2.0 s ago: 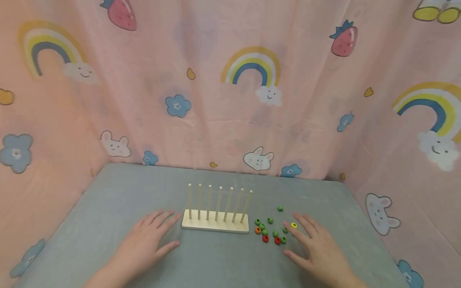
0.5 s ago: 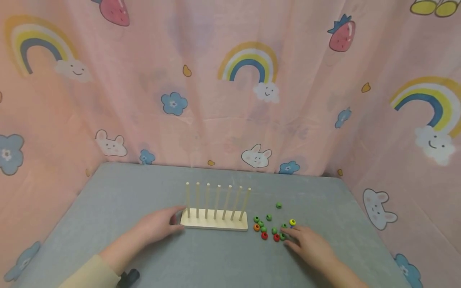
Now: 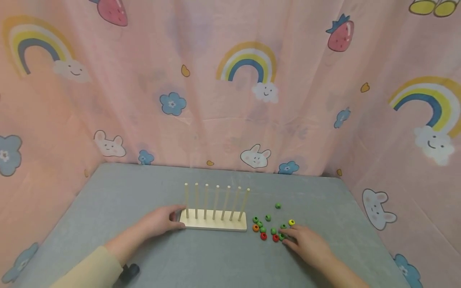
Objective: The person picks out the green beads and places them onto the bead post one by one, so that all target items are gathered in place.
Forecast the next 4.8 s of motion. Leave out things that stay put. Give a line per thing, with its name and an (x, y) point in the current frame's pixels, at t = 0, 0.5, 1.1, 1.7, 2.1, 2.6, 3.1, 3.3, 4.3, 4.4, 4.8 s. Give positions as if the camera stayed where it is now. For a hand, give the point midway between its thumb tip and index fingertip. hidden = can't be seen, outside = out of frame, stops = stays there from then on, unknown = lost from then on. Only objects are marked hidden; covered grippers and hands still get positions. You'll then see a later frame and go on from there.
green bead: (282, 238) (281, 237) (283, 231) (270, 214) (261, 200) (252, 189) (249, 189) (249, 190) (242, 208) (241, 211) (240, 218)
right hand: (287, 238) (287, 239) (288, 232) (275, 215) (266, 201) (259, 191) (254, 191) (254, 191) (248, 211) (248, 213) (246, 220)

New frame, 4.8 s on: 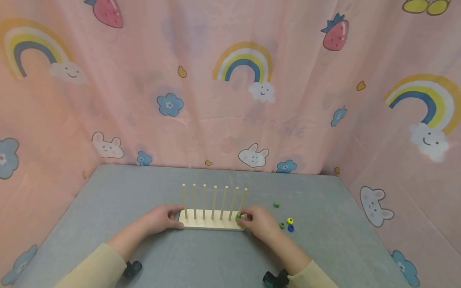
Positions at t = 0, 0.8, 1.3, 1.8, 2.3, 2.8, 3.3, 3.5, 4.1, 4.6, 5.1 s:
green bead: (282, 226) (282, 226) (282, 226) (282, 226) (282, 225) (282, 224) (282, 218) (279, 216) (263, 199) (251, 189) (248, 188)
right hand: (244, 219) (247, 216) (271, 214) (286, 222) (286, 227) (288, 225) (286, 221) (283, 217) (268, 200) (257, 190) (254, 190)

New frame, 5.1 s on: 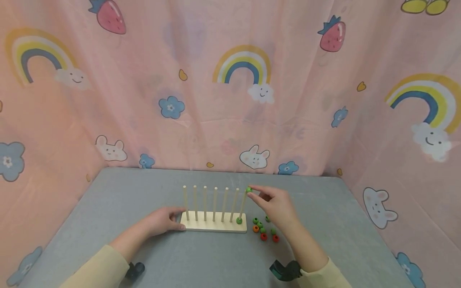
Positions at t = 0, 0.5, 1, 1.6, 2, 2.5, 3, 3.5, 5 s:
green bead: (249, 190) (247, 190) (245, 194) (242, 210) (240, 218) stops
right hand: (254, 191) (251, 191) (250, 197) (246, 211) (244, 219) (245, 218) (263, 208) (284, 203) (283, 206)

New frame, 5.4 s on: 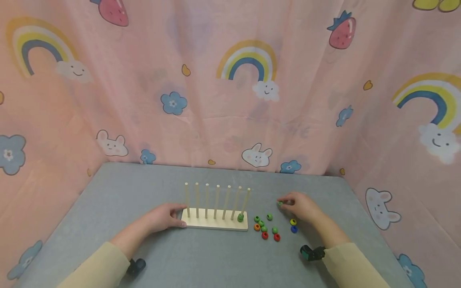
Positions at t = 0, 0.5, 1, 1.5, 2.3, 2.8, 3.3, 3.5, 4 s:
green bead: (279, 204) (274, 199) (261, 188) (253, 186) (246, 192) (244, 204) (241, 213) stops
right hand: (285, 203) (278, 198) (265, 188) (258, 186) (252, 193) (249, 207) (247, 215) (247, 215) (260, 209)

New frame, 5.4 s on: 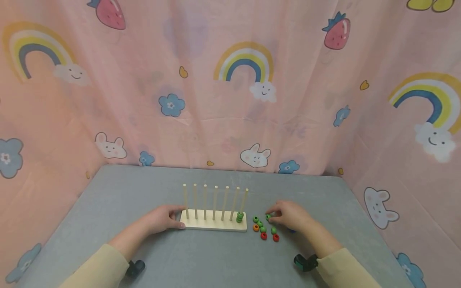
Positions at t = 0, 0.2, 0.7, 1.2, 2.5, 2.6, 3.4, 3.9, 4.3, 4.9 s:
green bead: (269, 217) (268, 216) (267, 212) (260, 201) (246, 188) (247, 189) (243, 199) (241, 209) stops
right hand: (274, 218) (274, 217) (272, 212) (266, 201) (251, 188) (252, 189) (249, 201) (248, 211) (247, 213) (257, 213)

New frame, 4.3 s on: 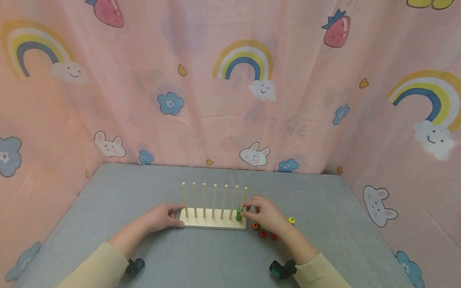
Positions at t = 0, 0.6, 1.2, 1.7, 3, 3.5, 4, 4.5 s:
green bead: (273, 229) (273, 229) (273, 229) (273, 228) (269, 214) (260, 194) (247, 188) (245, 187)
right hand: (247, 212) (256, 212) (276, 221) (277, 228) (274, 215) (265, 194) (253, 188) (250, 186)

